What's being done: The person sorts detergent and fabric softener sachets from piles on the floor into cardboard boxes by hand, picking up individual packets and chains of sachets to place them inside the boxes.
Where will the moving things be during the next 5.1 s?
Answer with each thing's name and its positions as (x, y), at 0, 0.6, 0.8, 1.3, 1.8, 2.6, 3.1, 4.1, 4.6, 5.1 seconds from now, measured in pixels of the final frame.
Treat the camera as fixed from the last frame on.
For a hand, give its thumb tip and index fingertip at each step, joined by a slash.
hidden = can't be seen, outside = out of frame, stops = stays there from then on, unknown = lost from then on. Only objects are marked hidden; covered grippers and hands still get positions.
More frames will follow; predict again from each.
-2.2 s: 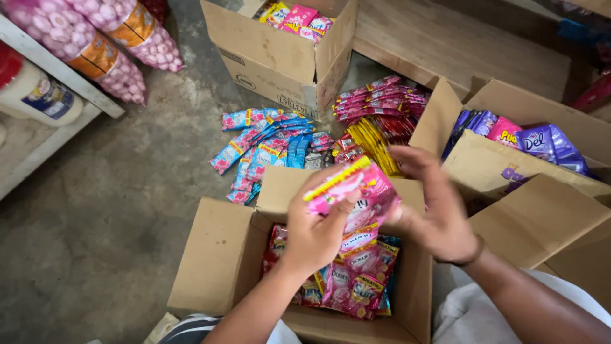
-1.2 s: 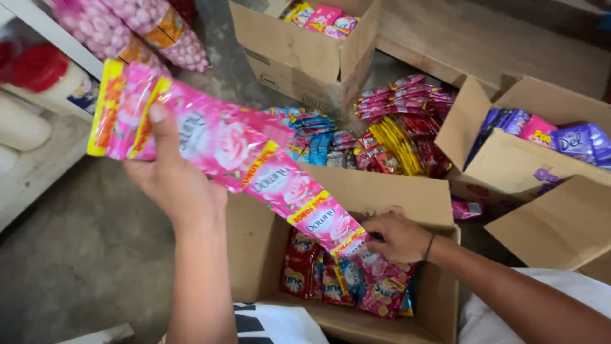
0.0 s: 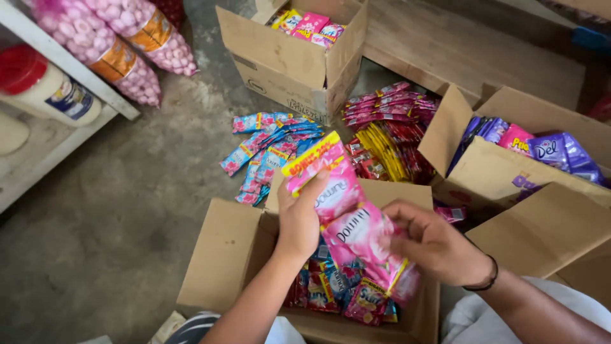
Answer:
pink Downy sachet strip: (348, 215) (383, 229) (391, 219) (350, 188) (357, 258) (390, 290) (405, 295) (393, 263) stops
pink Surf sachet strip: hidden hidden hidden hidden hidden hidden hidden hidden (401, 164) (410, 151)
left hand: (323, 174)/(331, 161) (369, 202)/(383, 191) (413, 253)/(397, 193) (314, 172)/(325, 155) (323, 254)/(322, 243) (398, 286)/(392, 263) (413, 282)/(391, 251) unknown
right hand: (384, 245)/(374, 226) (404, 219)/(401, 193) (404, 202)/(403, 187) (376, 263)/(366, 208) (388, 281)/(373, 267) (375, 318)/(382, 306) (382, 335)/(394, 332) (396, 169)/(405, 156) (409, 161)/(408, 162) (413, 143)/(425, 142)

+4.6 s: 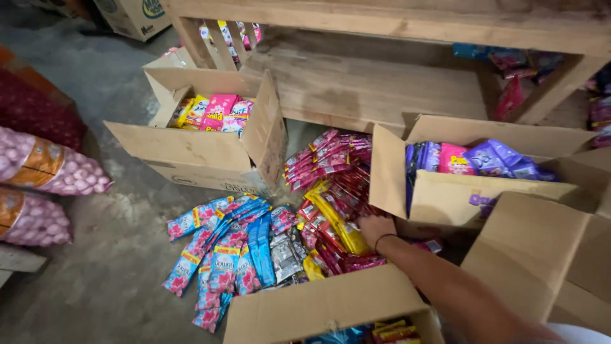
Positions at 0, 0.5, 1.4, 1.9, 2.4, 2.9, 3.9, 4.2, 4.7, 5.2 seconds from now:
pink Surf sachet strip: (358, 234) (359, 243) outside outside outside outside outside outside outside outside
right hand: (364, 229)/(364, 229) (358, 234)/(371, 227) outside outside outside (373, 272)/(332, 290) outside outside outside/(354, 305) outside

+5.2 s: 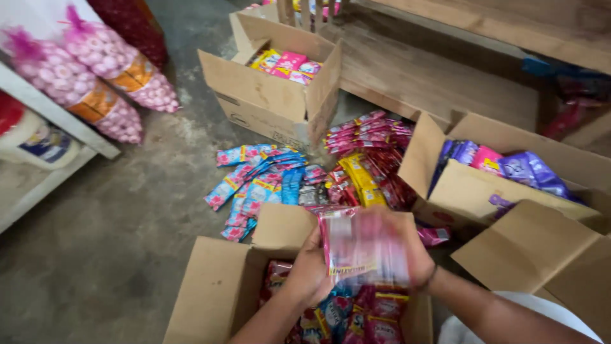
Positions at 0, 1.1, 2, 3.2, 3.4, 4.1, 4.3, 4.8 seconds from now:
pink Surf sachet strip: (358, 247) (360, 191) (273, 170) (299, 235) (300, 281) (327, 310) (326, 299) (316, 317)
left hand: (340, 242)/(342, 217) (355, 222)/(341, 177) (208, 136)/(214, 114) (290, 235)/(303, 220) (287, 267)/(282, 254) (317, 287)/(309, 274) (343, 310)/(333, 280) (367, 269)/(366, 246)
right hand: (355, 250)/(354, 228) (374, 189)/(364, 184) (371, 237)/(354, 195) (342, 275)/(330, 251) (331, 307)/(326, 302) outside outside (387, 178)/(389, 189)

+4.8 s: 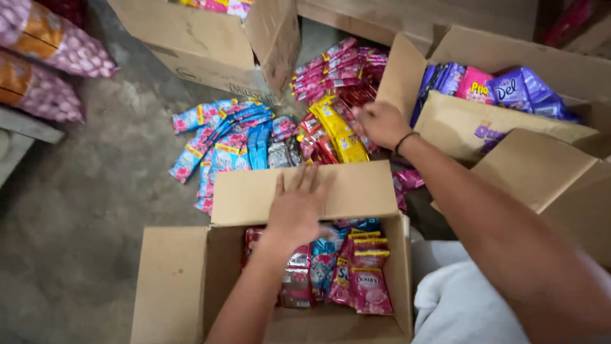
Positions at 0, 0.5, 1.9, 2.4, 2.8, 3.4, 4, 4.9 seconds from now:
yellow Surf sachet strip: (338, 130) (334, 130) (333, 189) (292, 212) (321, 205) (323, 220) (297, 215) (275, 196)
left hand: (332, 227)/(331, 202) (315, 217)/(313, 212) (287, 207)/(314, 223) (273, 205)/(287, 179) (292, 222)/(328, 214) (288, 229)/(316, 220) (264, 215)/(299, 205) (248, 207)/(239, 172)
right hand: (355, 119)/(359, 132) (337, 162)/(352, 147) (346, 192)/(328, 204) (344, 175)/(295, 198) (339, 168)/(313, 163) (326, 183)/(304, 187) (341, 153)/(293, 167) (312, 236)/(310, 228)

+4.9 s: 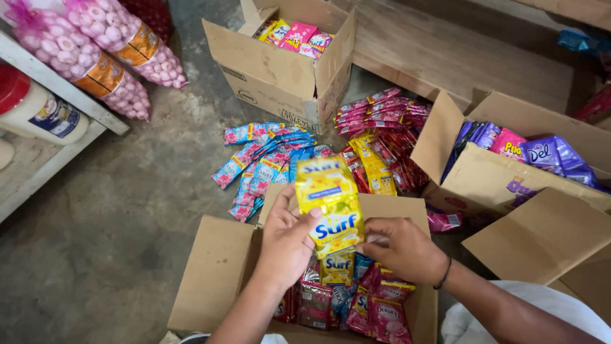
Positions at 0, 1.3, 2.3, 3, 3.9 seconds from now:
yellow Surf sachet strip: (330, 210) (295, 186) (360, 256) (329, 271) (267, 265)
left hand: (319, 212)/(309, 183) (281, 183)/(299, 171) (375, 250)/(379, 229) (346, 267)/(353, 258) (312, 263)/(316, 246)
right hand: (360, 250)/(358, 244) (371, 241)/(356, 206) (388, 211)/(376, 202) (358, 248)/(358, 247) (343, 281)/(340, 279)

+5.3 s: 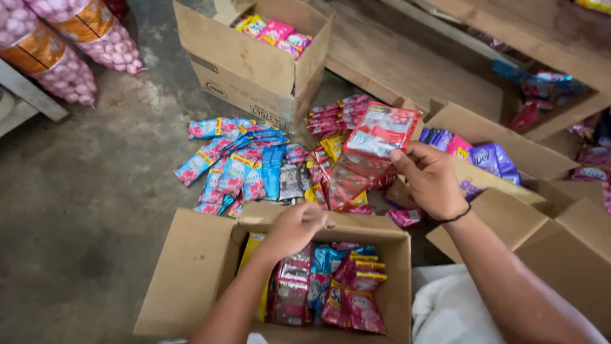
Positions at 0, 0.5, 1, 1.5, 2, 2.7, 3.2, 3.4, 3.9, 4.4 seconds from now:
red Surf sachet strip: (372, 153) (314, 195) (362, 221) (319, 229) (343, 215) (302, 176) (336, 219) (345, 213) (276, 162) (283, 206)
left hand: (325, 223)/(319, 216) (308, 186)/(321, 179) (356, 243)/(368, 226) (263, 172)/(327, 179) (289, 193)/(352, 206) (288, 183)/(294, 152) (295, 190)/(285, 185) (344, 218)/(335, 179) (280, 157)/(279, 140) (210, 145)/(213, 134)
right hand: (392, 156)/(394, 167) (347, 234)/(332, 224) (420, 148)/(353, 162) (380, 201)/(342, 240) (427, 143)/(348, 155) (325, 243)/(314, 234) (352, 212)/(354, 200) (364, 204)/(365, 195) (342, 221)/(328, 195) (352, 208)/(336, 193)

